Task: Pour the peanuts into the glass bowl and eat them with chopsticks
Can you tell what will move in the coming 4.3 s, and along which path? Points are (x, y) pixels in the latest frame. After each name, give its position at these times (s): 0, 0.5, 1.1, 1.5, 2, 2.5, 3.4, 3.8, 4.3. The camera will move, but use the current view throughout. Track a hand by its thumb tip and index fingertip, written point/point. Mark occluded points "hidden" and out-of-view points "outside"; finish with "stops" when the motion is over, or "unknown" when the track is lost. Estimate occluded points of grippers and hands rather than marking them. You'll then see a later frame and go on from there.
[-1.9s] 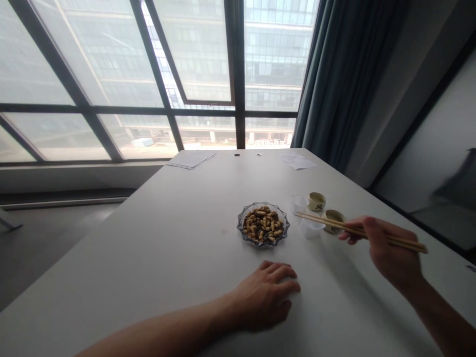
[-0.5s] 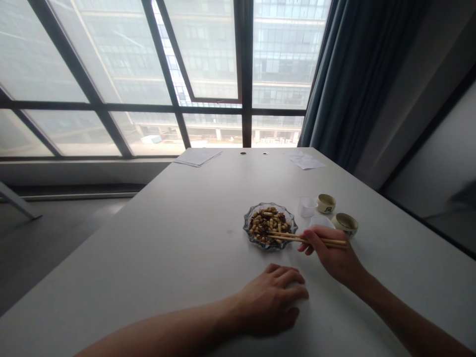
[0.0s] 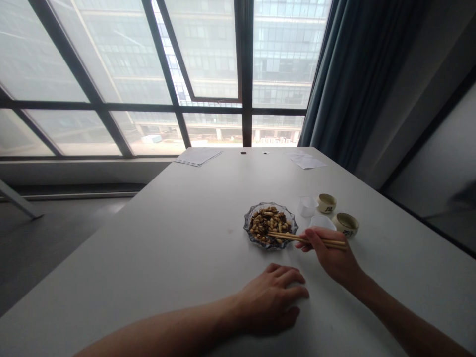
pair of wooden chopsticks: (307, 240) (309, 237) (303, 240) (303, 240) (306, 239) (305, 239) (417, 231) (429, 250) (316, 239)
right hand: (304, 229)/(299, 241) (307, 228)/(302, 239) (299, 235)/(296, 245) (299, 235)/(295, 245) (304, 232)/(299, 242) (304, 232)/(298, 243) (437, 221)/(416, 229) (431, 240)/(418, 242) (315, 234)/(309, 242)

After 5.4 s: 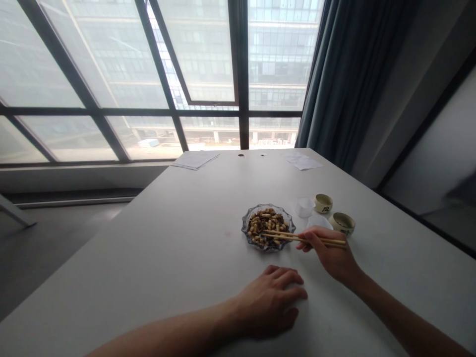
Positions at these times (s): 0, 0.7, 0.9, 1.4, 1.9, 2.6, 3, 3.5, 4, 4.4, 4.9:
pair of wooden chopsticks: (304, 239) (303, 240) (301, 240) (302, 240) (306, 239) (429, 246) (431, 248) (313, 237) (309, 238) (326, 231) (420, 234)
small brown nut: hidden hidden hidden hidden hidden hidden hidden hidden hidden (276, 225) (344, 208)
right hand: (303, 231)/(298, 239) (302, 231)/(297, 241) (299, 233)/(295, 242) (305, 229)/(297, 238) (310, 226)/(301, 237) (447, 237)/(423, 243) (442, 234)/(420, 242) (313, 228)/(307, 237) (311, 226)/(304, 235) (332, 216)/(321, 227) (445, 225)/(425, 234)

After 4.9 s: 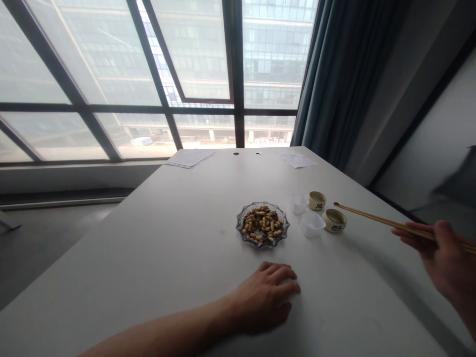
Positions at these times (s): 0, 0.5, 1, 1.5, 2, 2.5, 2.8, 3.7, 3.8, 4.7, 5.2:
pair of wooden chopsticks: (407, 228) (412, 240) (324, 232) (304, 230) (309, 228) (400, 224) (410, 237) (405, 240) (392, 237) (307, 217) (297, 228)
small brown nut: hidden hidden hidden hidden (264, 231) (327, 200) (337, 208) hidden hidden hidden hidden
right hand: (429, 218)/(411, 228) (420, 226)/(404, 235) (323, 222)/(315, 229) (301, 221)/(297, 229) (311, 213)/(305, 225) (413, 211)/(397, 219) (420, 226)/(405, 232) (406, 227)/(392, 233) unknown

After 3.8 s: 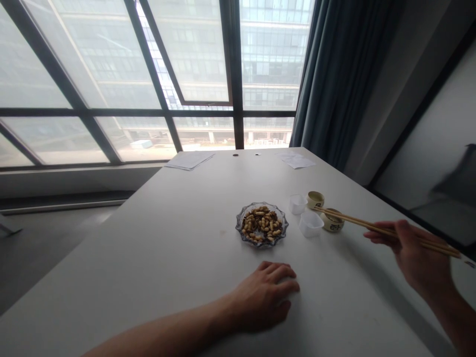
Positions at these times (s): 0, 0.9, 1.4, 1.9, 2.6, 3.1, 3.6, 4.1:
pair of wooden chopsticks: (389, 235) (305, 216) (296, 228) (298, 229) (398, 219) (399, 242) stops

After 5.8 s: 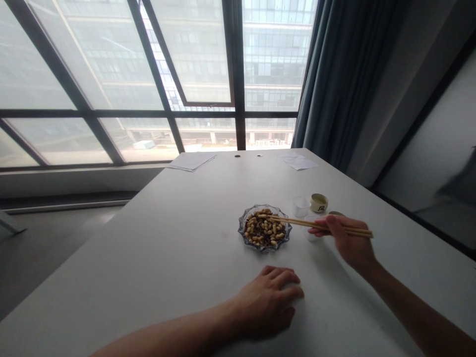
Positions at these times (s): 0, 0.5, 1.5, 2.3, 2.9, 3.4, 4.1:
pair of wooden chopsticks: (319, 226) (417, 247) (321, 232) (306, 237) (315, 232) (314, 234) (309, 238)
right hand: (326, 216)/(317, 222) (424, 234)/(410, 240) (324, 222)/(315, 230) (306, 225)/(300, 234) (316, 219)/(312, 229) (317, 222)/(311, 231) (309, 227)/(303, 236)

